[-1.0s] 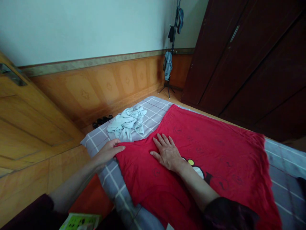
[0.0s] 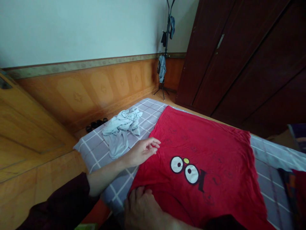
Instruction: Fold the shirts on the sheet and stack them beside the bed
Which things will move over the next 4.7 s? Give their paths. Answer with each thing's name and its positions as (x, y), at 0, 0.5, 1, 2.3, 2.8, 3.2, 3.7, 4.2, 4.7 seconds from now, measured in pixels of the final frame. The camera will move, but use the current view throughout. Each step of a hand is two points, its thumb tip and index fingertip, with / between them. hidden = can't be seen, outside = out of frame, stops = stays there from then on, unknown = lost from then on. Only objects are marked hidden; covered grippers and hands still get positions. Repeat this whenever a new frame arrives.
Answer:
red T-shirt with cartoon eyes: (195, 155) (194, 153) (195, 156) (195, 156) (188, 159) (186, 157) stops
left hand: (157, 151)/(162, 147) (154, 145)/(153, 146) (162, 162)/(167, 147) outside/(207, 229) outside outside outside (212, 188)/(221, 191) outside/(219, 224)
right hand: (124, 213)/(132, 202) (131, 206)/(135, 205) (123, 208)/(133, 208) (225, 177)/(221, 171) (264, 226)/outside outside/(261, 212) (250, 189)/(244, 186) (248, 221)/outside (244, 203)/(228, 183)

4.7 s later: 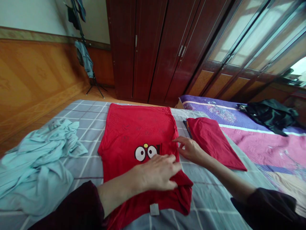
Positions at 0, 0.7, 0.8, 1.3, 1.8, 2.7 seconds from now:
left hand: (175, 177)/(176, 170) (160, 173)/(169, 163) (163, 166)/(168, 164) (167, 162)/(168, 164) (175, 168)/(176, 167) (170, 176)/(172, 175)
right hand: (180, 148)/(171, 142) (186, 198)/(182, 193) (188, 197)/(185, 195) (187, 197)/(190, 204) (191, 146)/(187, 149) (188, 149)/(186, 149)

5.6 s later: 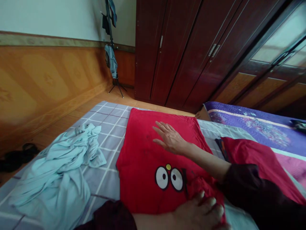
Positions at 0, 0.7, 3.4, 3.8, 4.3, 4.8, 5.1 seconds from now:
red T-shirt with cartoon eyes: (166, 163) (166, 163) (166, 155) stops
left hand: outside/(233, 225) outside/(195, 228) (147, 138)/(145, 131) (136, 143)/(133, 131) (156, 149)/(159, 138) (158, 146)/(153, 132) (147, 142)/(142, 129)
right hand: (155, 138)/(154, 126) outside (191, 140)/(188, 140) (202, 151)/(202, 138) (164, 157)/(164, 142) (179, 147)/(181, 136) (201, 149)/(204, 145)

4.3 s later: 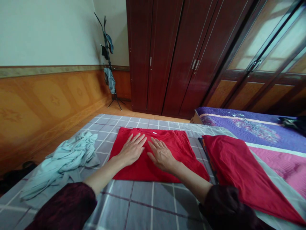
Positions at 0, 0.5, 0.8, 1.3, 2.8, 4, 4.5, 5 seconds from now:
red T-shirt with cartoon eyes: (155, 155) (155, 155) (155, 155) (155, 155) (130, 154) (145, 169) (152, 168) (153, 171)
left hand: (142, 148)/(145, 139) (146, 147)/(142, 136) (136, 144)/(132, 134) (137, 168)/(142, 154) (107, 146)/(111, 141) (121, 185)/(127, 169) (121, 162)/(124, 161) (116, 163)/(123, 160)
right hand: (149, 154)/(150, 142) (164, 146)/(166, 137) (183, 146)/(187, 144) (157, 165)/(157, 152) (128, 143)/(128, 142) (177, 158)/(168, 157) (158, 210)/(155, 213) (163, 215)/(160, 219)

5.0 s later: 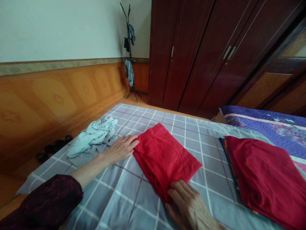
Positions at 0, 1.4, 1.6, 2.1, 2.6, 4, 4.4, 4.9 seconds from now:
red T-shirt with cartoon eyes: (165, 159) (164, 160) (164, 160) (164, 160) (164, 160) (164, 160) (162, 162) (297, 178)
left hand: (132, 146)/(138, 145) (185, 143)/(183, 131) (188, 149)/(186, 138) (168, 134)/(164, 125) (165, 151)/(159, 133) (141, 140)/(140, 133) (148, 140)/(145, 139) (249, 120)/(239, 115)
right hand: (171, 198)/(168, 200) (159, 184)/(166, 161) (163, 180)/(171, 160) (166, 176)/(178, 155) (171, 181)/(183, 159) (189, 164)/(192, 157) (192, 165)/(192, 164) outside

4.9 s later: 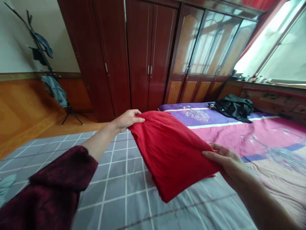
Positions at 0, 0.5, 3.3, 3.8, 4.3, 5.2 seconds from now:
red T-shirt with cartoon eyes: (170, 150) (186, 152) (161, 139) stops
pale blue shirt: (5, 187) hidden (35, 180) (55, 156) (45, 163) (67, 169)
left hand: (147, 120)/(144, 118) (173, 138)/(172, 133) unknown
right hand: (201, 152)/(201, 148) (206, 151)/(210, 145) (99, 162)/(104, 150) (131, 137)/(132, 138) (129, 137)/(131, 136) (131, 136)/(133, 138)

